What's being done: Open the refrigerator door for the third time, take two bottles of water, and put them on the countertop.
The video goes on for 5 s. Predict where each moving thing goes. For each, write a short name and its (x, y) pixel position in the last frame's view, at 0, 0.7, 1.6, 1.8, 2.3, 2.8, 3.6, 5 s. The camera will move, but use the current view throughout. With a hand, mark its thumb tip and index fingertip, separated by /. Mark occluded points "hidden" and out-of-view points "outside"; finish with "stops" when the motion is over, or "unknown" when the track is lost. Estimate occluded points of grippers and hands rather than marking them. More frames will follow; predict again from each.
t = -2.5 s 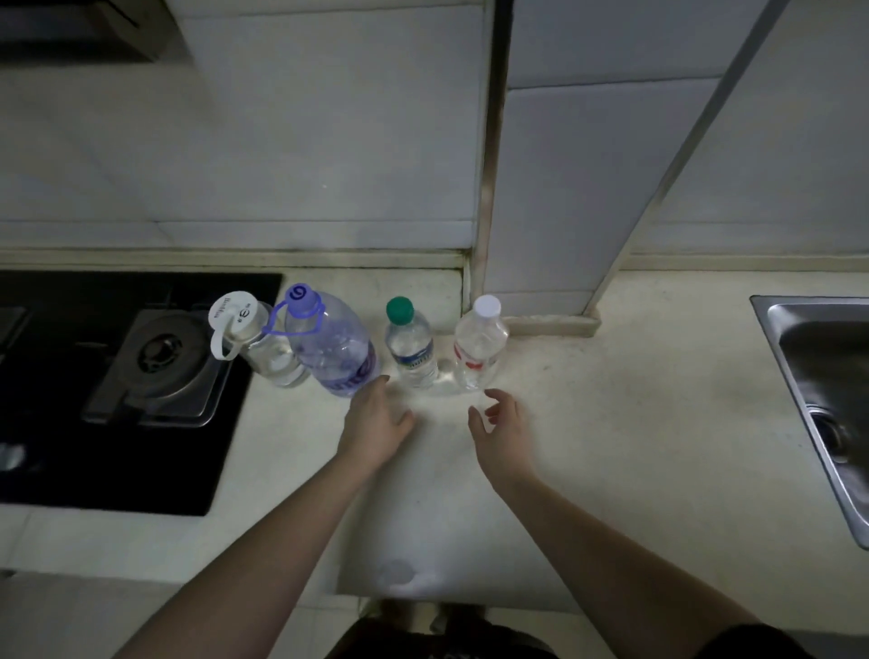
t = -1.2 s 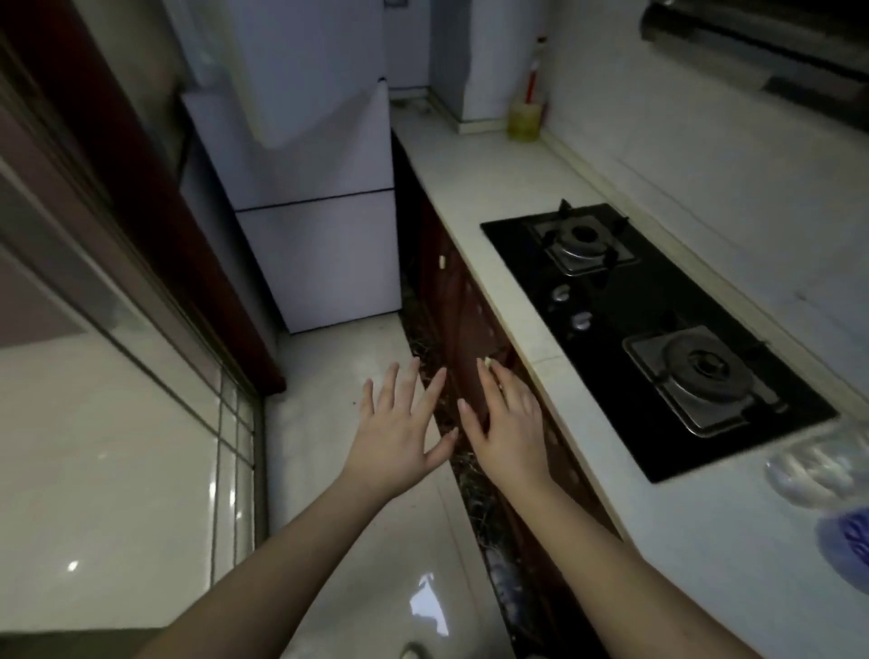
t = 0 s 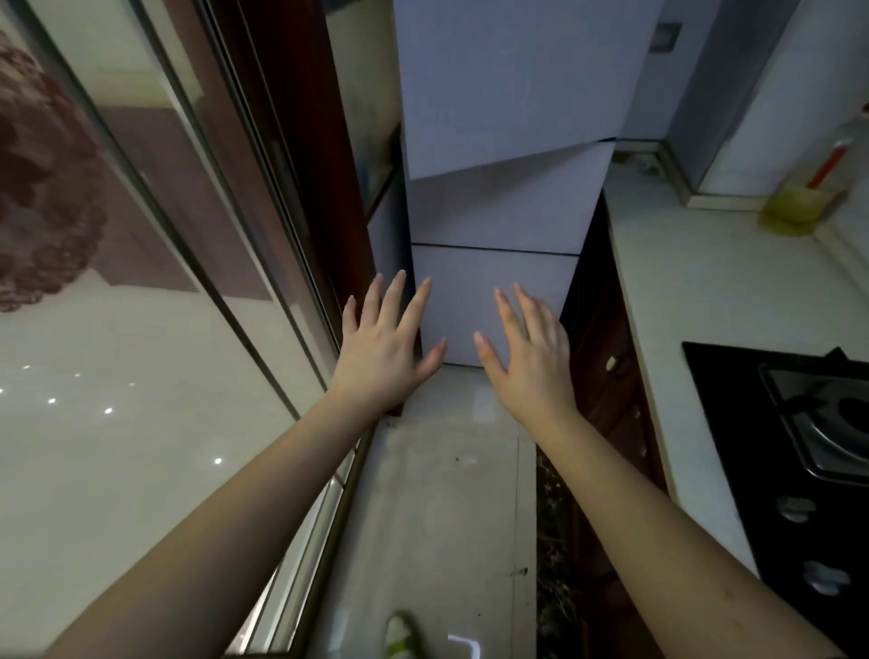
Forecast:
upper refrigerator door: (519, 75) (519, 75) (519, 75) outside outside outside (722, 32) (805, 40)
left hand: (441, 339)/(420, 281) (404, 200)/(389, 155) (418, 87)/(391, 44) (409, 68)/(380, 51) (405, 89)/(396, 74) (427, 109)/(438, 107) (502, 127)/(509, 127) (619, 130)/(631, 124)
right hand: (481, 336)/(501, 294) (428, 208)/(449, 178) (440, 98)/(453, 71) (428, 88)/(440, 58) (404, 80)/(422, 44) (418, 89)/(421, 40) (518, 143)/(531, 118) (698, 157)/(695, 139)

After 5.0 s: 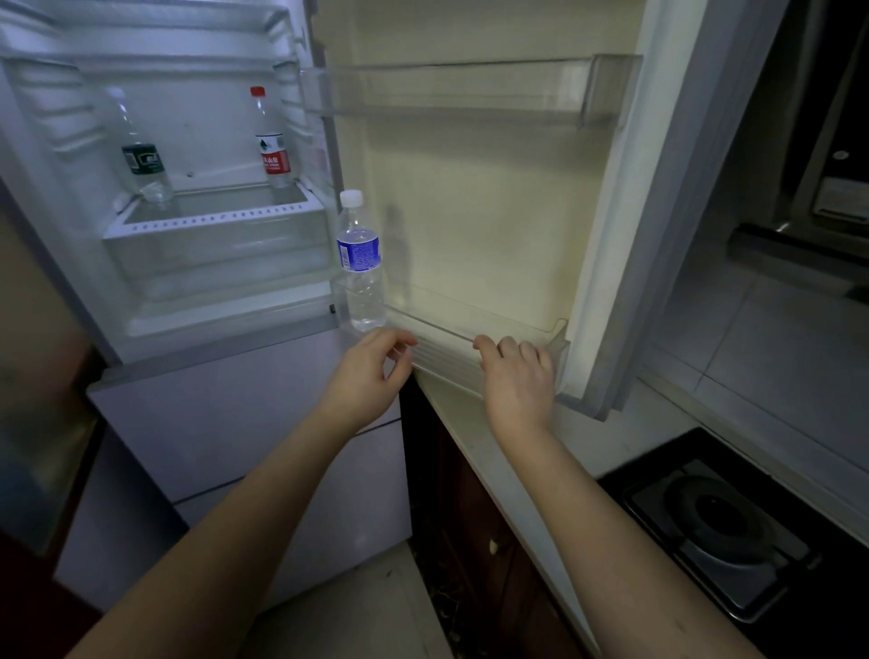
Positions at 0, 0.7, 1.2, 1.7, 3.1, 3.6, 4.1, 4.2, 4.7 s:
upper refrigerator door: (502, 204) (480, 176) stops
water bottle with white cap and dark green label: (141, 155) (141, 155) (141, 155) (141, 155) (141, 155) (141, 155) (142, 149) (149, 149) (165, 155)
water bottle with red cap and red label: (272, 141) (272, 141) (272, 141) (272, 141) (272, 141) (272, 141) (269, 143) (267, 143) (239, 146)
left hand: (404, 355)/(414, 344) (353, 354)/(359, 336) (244, 330)/(232, 284) (178, 266)/(161, 225) (189, 170)/(155, 135) (175, 140)/(106, 111) (165, 152)/(134, 158) (171, 152)/(140, 156) (186, 153)/(160, 154)
right hand: (501, 363)/(485, 340) (424, 348)/(435, 309) (302, 334)/(315, 284) (229, 269)/(241, 223) (218, 158)/(233, 128) (239, 137)/(261, 106) (259, 140)/(287, 121) (257, 141)/(284, 120) (223, 142)/(253, 122)

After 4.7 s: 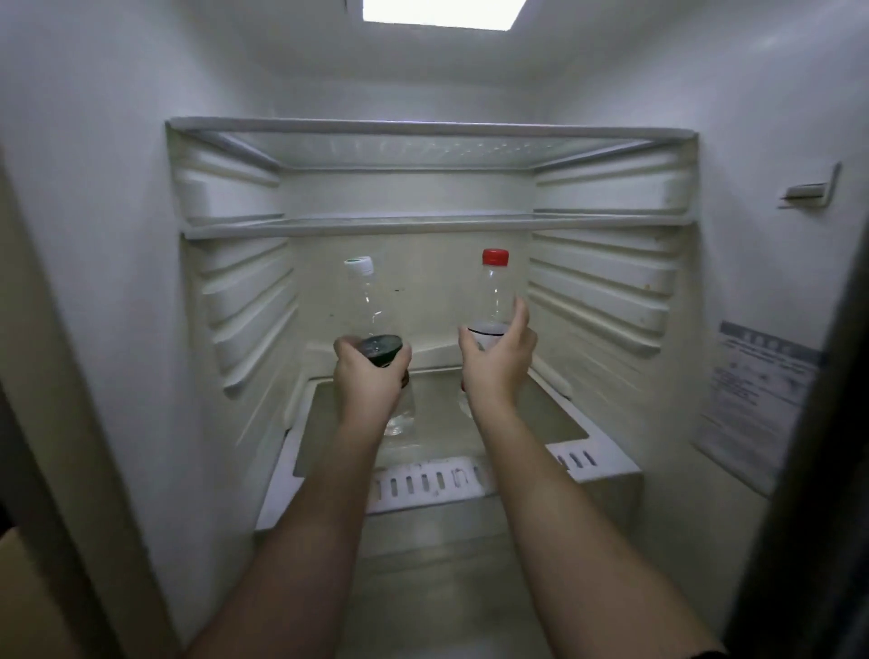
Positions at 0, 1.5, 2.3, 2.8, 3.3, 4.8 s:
right hand: (464, 327)/(516, 298) outside unknown

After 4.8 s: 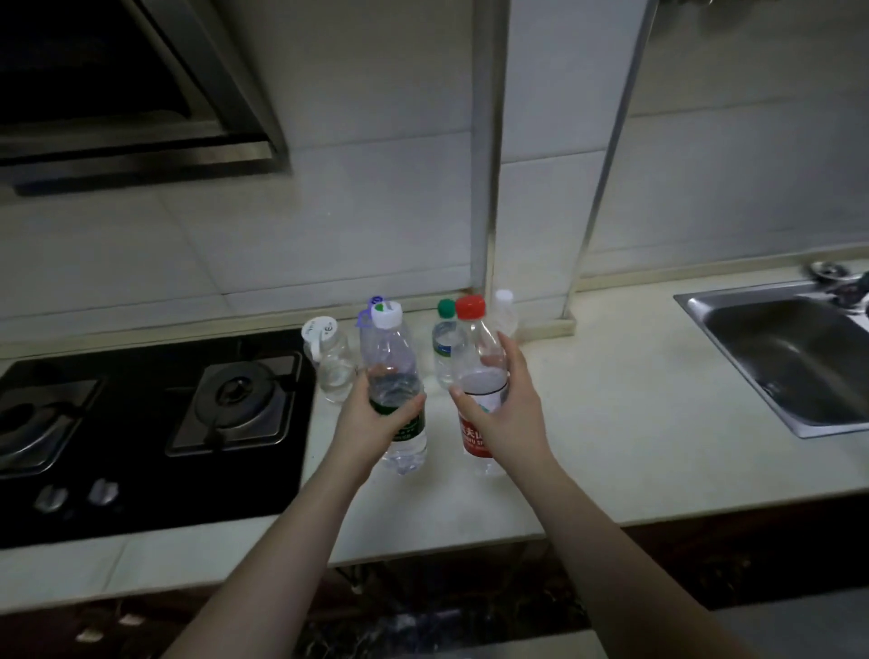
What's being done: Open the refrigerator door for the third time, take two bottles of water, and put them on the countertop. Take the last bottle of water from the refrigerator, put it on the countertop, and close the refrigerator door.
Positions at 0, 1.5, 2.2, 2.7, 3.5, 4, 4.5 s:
water bottle with white cap and dark green label: (395, 390) (355, 391) (354, 397) (354, 397) hidden hidden hidden
water bottle with red cap and red label: (479, 386) (419, 394) (414, 396) (414, 396) hidden hidden hidden
left hand: (424, 399)/(400, 371) (379, 405)/(354, 377) (371, 445)/(342, 419) (292, 514)/(246, 473) outside outside outside
right hand: (452, 389)/(497, 333) (395, 411)/(428, 370) (414, 441)/(433, 420) (288, 496)/(294, 452) outside outside outside

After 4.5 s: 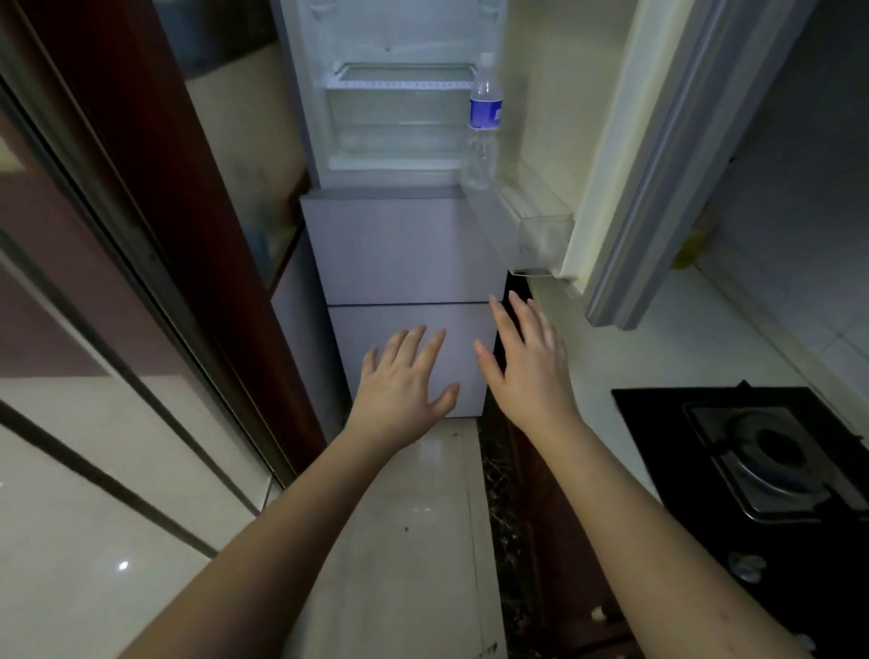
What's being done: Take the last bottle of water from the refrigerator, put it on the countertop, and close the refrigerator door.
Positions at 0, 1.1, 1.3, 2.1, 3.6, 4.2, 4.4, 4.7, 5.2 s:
upper refrigerator door: (604, 136) (604, 136) (604, 136) (604, 136) outside (683, 8) (683, 8) hidden hidden
water bottle with white cap and blue label: (483, 122) (483, 122) (477, 112) (487, 134) (540, 105) outside outside hidden hidden
left hand: (455, 380)/(435, 326) (415, 177)/(408, 139) (417, 153)/(414, 117) (409, 150)/(402, 120) (494, 244)/(497, 239) (742, 387)/(748, 374) outside outside unknown
right hand: (481, 341)/(498, 299) (444, 107)/(469, 77) (453, 92)/(483, 64) (457, 135)/(475, 127) (490, 111)/(531, 62) outside outside unknown

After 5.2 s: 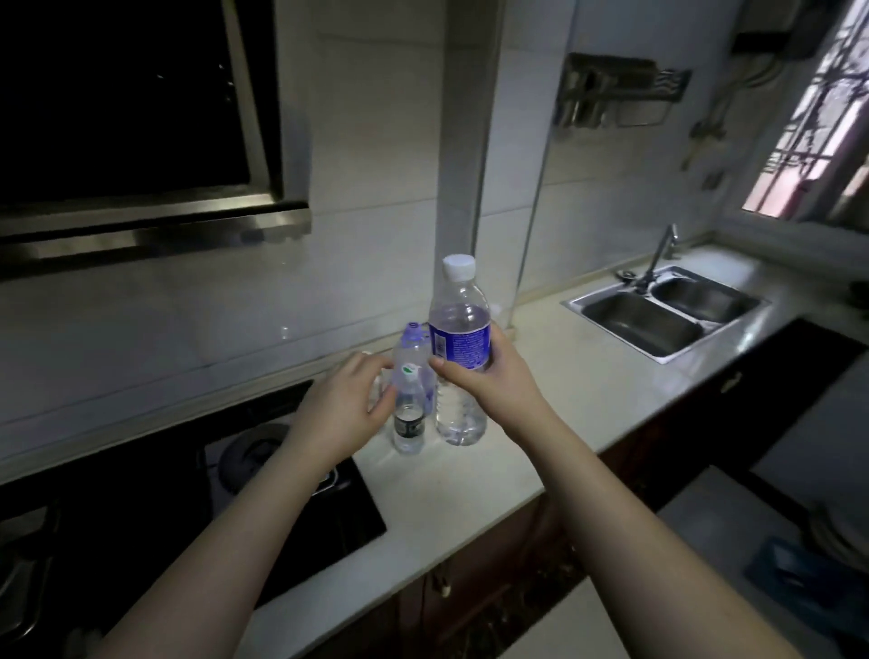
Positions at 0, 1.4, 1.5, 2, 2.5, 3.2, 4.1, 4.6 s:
water bottle with white cap and blue label: (459, 351) (527, 352) (522, 353) (497, 365) (491, 376) (492, 383) (492, 383) hidden
left hand: (393, 387)/(389, 368) (499, 342)/(489, 317) (498, 339)/(488, 313) (500, 339)/(482, 313) (496, 347)/(471, 324) (506, 365)/(478, 342) (408, 616)/(331, 613) outside
right hand: (431, 361)/(451, 329) (512, 354)/(522, 335) (507, 355)/(517, 337) (488, 377)/(492, 352) (486, 389)/(485, 360) (509, 410)/(510, 404) (401, 612)/(350, 570) outside

